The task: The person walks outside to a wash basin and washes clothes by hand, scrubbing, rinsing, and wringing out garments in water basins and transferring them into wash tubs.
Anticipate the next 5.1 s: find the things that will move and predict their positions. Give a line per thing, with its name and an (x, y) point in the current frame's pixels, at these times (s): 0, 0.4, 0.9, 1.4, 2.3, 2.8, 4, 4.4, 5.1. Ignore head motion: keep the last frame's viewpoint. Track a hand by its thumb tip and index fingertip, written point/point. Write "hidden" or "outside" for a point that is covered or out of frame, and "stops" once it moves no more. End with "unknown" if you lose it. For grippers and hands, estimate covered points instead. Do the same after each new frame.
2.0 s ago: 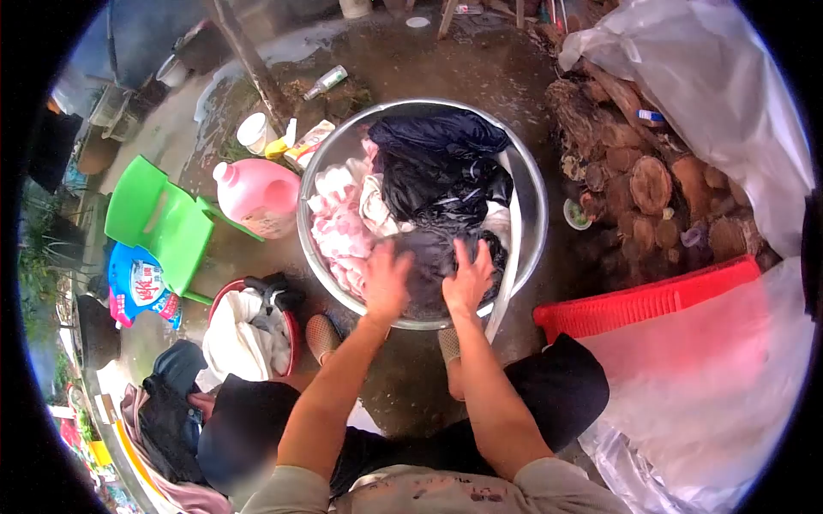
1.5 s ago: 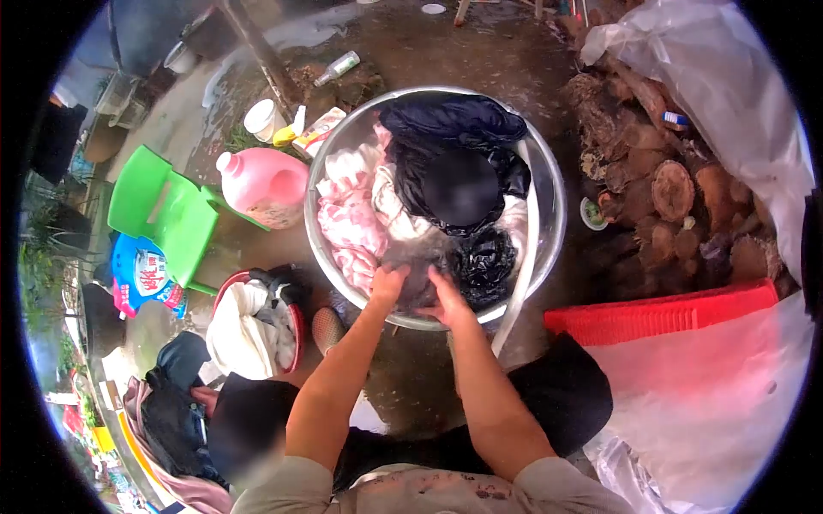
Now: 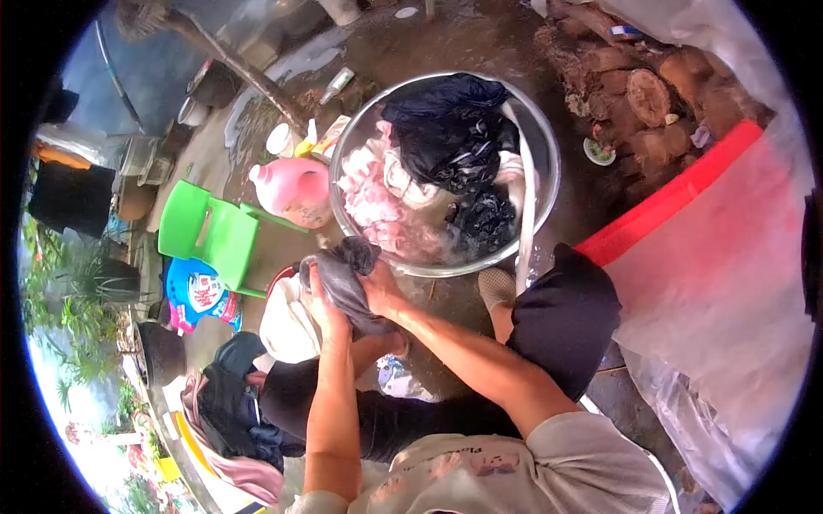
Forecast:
grey garment: (345, 283) (381, 253) (440, 224) (438, 241) (452, 233) (379, 237) (389, 283) (347, 281) (224, 246)
left hand: (311, 268)/(321, 260) (325, 250)/(334, 247) (401, 255)/(398, 234) (442, 261)/(431, 254) (445, 254)/(434, 243) (392, 246)/(384, 223) (352, 286)/(356, 277) (295, 290)/(285, 260) (305, 249)/(302, 237)
right hand: (341, 271)/(341, 257) (402, 213)/(417, 229) (452, 228)/(456, 201) (453, 255)/(459, 242) (466, 251)/(470, 240) (340, 227)/(340, 230) (382, 281)/(392, 268) (399, 281)/(408, 277) (453, 220)/(470, 201)

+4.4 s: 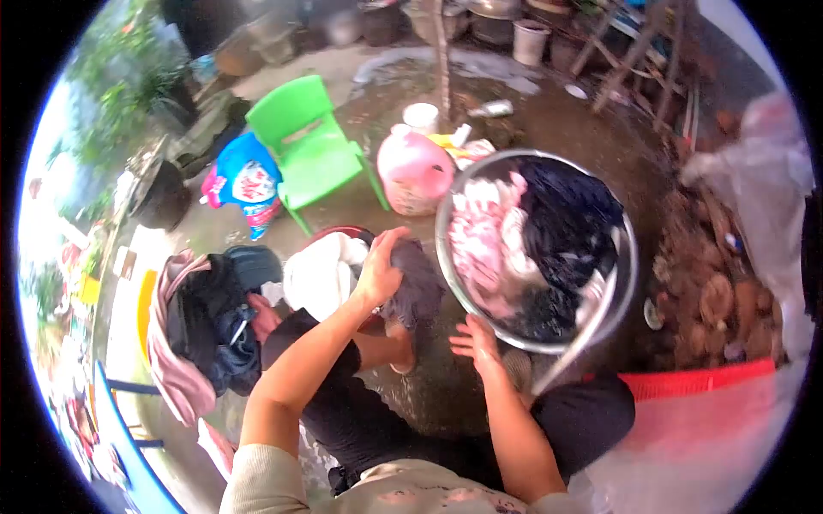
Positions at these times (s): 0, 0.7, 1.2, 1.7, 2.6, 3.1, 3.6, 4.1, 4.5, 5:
grey garment: (414, 283) (310, 163) stops
small black garment: (547, 312) (550, 310) (540, 296) (515, 264) (513, 273) (492, 288) (510, 268) (521, 258) (500, 283) (504, 272)
left hand: (392, 265)/(405, 233) (404, 231)/(408, 218) (495, 282)/(498, 289) (503, 241)/(517, 238) (471, 267)/(471, 244) (484, 308)/(488, 291) (448, 236)/(455, 218) (484, 227)/(483, 209) (495, 318)/(501, 292) (500, 248)/(508, 233)
right hand: (469, 317)/(469, 317) (532, 296)/(552, 291) (518, 278)/(520, 288) (545, 251)/(548, 250) (553, 300)/(565, 275) (507, 312)/(510, 304) (586, 252)/(597, 240) (577, 283)/(577, 269) (518, 312)/(520, 300) (514, 311)/(539, 280)

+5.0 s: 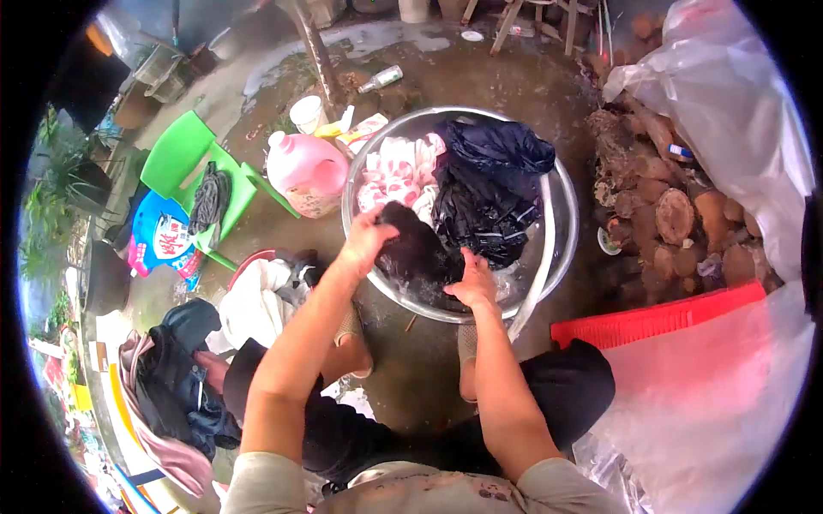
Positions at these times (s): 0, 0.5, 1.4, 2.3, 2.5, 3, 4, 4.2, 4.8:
small black garment: (417, 254) (416, 231) (415, 279) (440, 267) (423, 272) (253, 220) (215, 190) stops
large black garment: (484, 216) (484, 216) (484, 216) (484, 216) (484, 216) (484, 216) (478, 236) (463, 235) (423, 219)
left hand: (398, 235)/(404, 214) (352, 240)/(372, 232) (369, 266)/(388, 263) (372, 292)/(388, 261) (396, 301)/(387, 258) (218, 218)/(221, 208) (430, 275)/(426, 263) (416, 278)/(408, 272) (393, 252)/(390, 250)
right hand: (445, 289)/(463, 248) (456, 231)/(435, 217) (425, 265)/(413, 262) (486, 257)/(453, 232) (453, 266)/(425, 242) (433, 258)/(435, 250) (456, 285)/(458, 283) (466, 257)/(464, 262) (405, 173)/(397, 180)

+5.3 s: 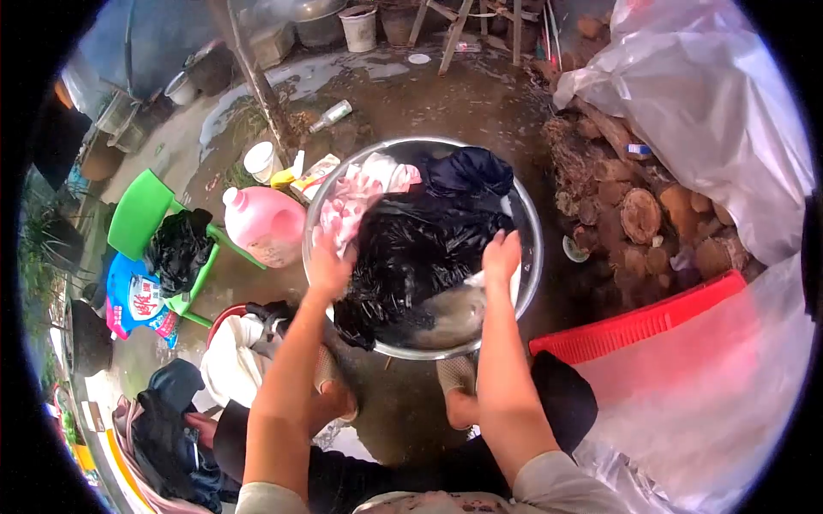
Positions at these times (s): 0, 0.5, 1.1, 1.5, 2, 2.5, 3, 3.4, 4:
large black garment: (411, 260) (400, 261) (378, 295) (376, 291) (440, 274) (424, 267) (413, 269) (405, 277) (417, 240)
left hand: (358, 252)/(346, 224) (401, 296)/(401, 268) (364, 288)/(351, 289) (377, 307)/(355, 276) (387, 234)/(392, 211) (393, 294)/(393, 274) (416, 316)/(411, 308) (379, 293)/(378, 284) (362, 276)/(356, 250)
right hand: (490, 231)/(496, 231) (432, 293)/(437, 274) (430, 277)/(432, 271) (396, 196)/(396, 182) (509, 189)/(507, 168) (488, 255)/(478, 238) (443, 315)/(441, 302) (448, 313)/(438, 303) (482, 267)/(464, 246)

